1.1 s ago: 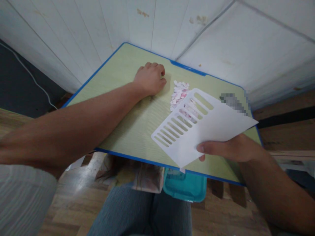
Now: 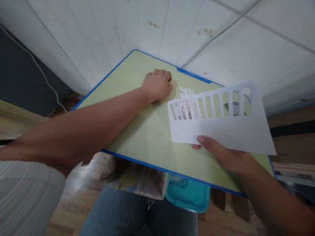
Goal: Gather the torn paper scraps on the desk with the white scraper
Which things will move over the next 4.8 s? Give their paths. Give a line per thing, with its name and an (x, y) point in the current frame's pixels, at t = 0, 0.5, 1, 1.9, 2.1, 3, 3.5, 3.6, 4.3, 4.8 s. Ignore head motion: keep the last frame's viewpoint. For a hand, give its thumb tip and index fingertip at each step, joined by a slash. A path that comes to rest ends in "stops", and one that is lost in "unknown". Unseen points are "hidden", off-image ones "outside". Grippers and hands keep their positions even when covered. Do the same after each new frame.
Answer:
white slotted plastic scraper: (217, 122) (205, 140) (240, 107) (225, 117) (217, 120) (200, 135) (244, 102) (252, 95) (219, 102) (239, 130)
right hand: (193, 139)/(199, 149) (188, 161)/(193, 167) (218, 119)/(216, 133) (209, 132)/(217, 139) (209, 134)/(215, 140) (200, 154)/(204, 153) unknown

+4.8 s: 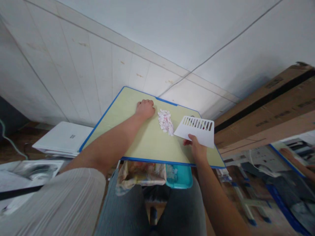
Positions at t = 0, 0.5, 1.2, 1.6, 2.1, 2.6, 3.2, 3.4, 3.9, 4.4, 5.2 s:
white slotted plastic scraper: (196, 130) (195, 133) (194, 138) (194, 139) (192, 139) (191, 138) (191, 124) (193, 127) (196, 135) (199, 134) (203, 134)
left hand: (152, 108)/(153, 106) (152, 108)/(153, 106) (151, 108)/(152, 105) (149, 108)/(150, 105) (144, 115)/(141, 110) (140, 118)/(135, 114) stops
right hand: (188, 135)/(188, 137) (188, 138)/(187, 146) (188, 144)/(188, 154) (190, 145)/(192, 154) (189, 145)/(189, 146) (189, 143)/(191, 143) (182, 129)/(183, 130) (184, 131)/(186, 132) (189, 140)/(190, 141) (191, 139)/(191, 140) (194, 137)/(193, 138)

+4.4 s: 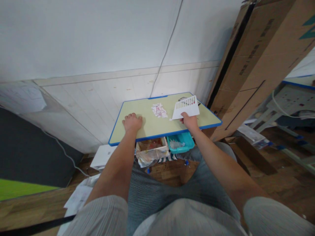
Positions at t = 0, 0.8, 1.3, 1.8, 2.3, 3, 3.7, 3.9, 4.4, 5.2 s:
white slotted plastic scraper: (186, 108) (191, 106) (189, 105) (179, 108) (181, 105) (181, 110) (178, 110) (179, 110) (184, 110) (181, 113)
right hand: (182, 114)/(182, 115) (185, 112)/(184, 113) (183, 111)/(183, 110) (175, 114)/(176, 117) (176, 112)/(177, 115) (180, 115)/(181, 116) (176, 117)/(178, 117) (176, 116)/(178, 117) (183, 114)/(185, 113) (182, 116)/(184, 115)

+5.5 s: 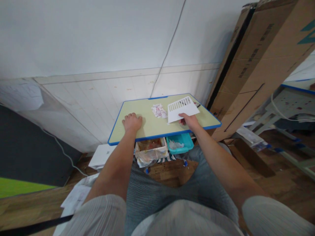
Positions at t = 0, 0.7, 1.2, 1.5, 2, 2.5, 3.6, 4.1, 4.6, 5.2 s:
white slotted plastic scraper: (182, 109) (180, 109) (180, 110) (180, 112) (179, 114) (179, 102) (173, 103) (171, 104) (167, 110) (170, 111)
left hand: (139, 117)/(135, 116) (139, 117)/(136, 116) (139, 117)/(136, 116) (139, 117)/(136, 116) (140, 117)/(135, 116) (139, 114)/(137, 113) (145, 109)/(147, 107) stops
right hand: (178, 115)/(180, 117) (175, 116)/(177, 118) (178, 117)/(180, 117) (180, 117)/(181, 117) (182, 118)/(183, 116) (173, 109)/(174, 111) (168, 114)/(170, 119) (167, 114)/(170, 120) (164, 121)/(167, 124) (169, 120)/(172, 119)

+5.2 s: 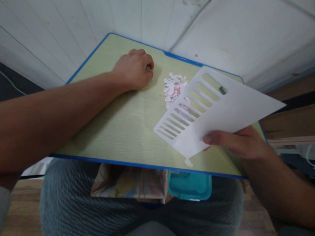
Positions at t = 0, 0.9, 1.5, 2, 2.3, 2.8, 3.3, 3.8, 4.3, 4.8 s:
white slotted plastic scraper: (209, 115) (255, 83) (227, 96) (234, 91) (226, 92) (226, 92) (223, 96) (229, 95) (214, 105) (240, 129)
left hand: (153, 72)/(155, 72) (148, 72)/(150, 68) (146, 71)/(148, 68) (146, 71)/(148, 67) (147, 71)/(149, 67) (146, 70)/(149, 67) (147, 71)/(150, 67) (150, 69)/(151, 68) (147, 67)/(148, 68) (147, 66)/(148, 66)
right hand: (197, 138)/(203, 135) (214, 105)/(211, 122) (203, 113)/(208, 125) (206, 111)/(211, 121) (200, 110)/(205, 124) (203, 112)/(211, 123) (201, 118)/(210, 126) (206, 120)/(214, 127) (197, 128)/(206, 134) (215, 138)/(217, 152)

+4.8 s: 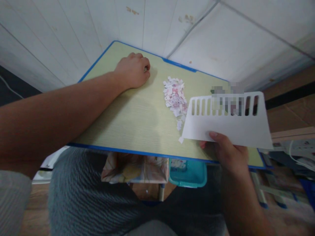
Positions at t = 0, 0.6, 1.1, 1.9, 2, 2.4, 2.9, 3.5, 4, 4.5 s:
white slotted plastic scraper: (225, 121) (233, 136) (224, 137) (219, 114) (219, 115) (225, 124) (230, 116) (235, 121) (227, 116) (224, 113)
right hand: (206, 130)/(209, 142) (214, 147)/(213, 159) (213, 146)/(212, 159) (203, 122)/(198, 135) (201, 123)/(197, 137) (208, 131)/(209, 145) (210, 123)/(206, 132) (215, 125)/(215, 134) (206, 123)/(206, 134) (203, 121)/(201, 133)

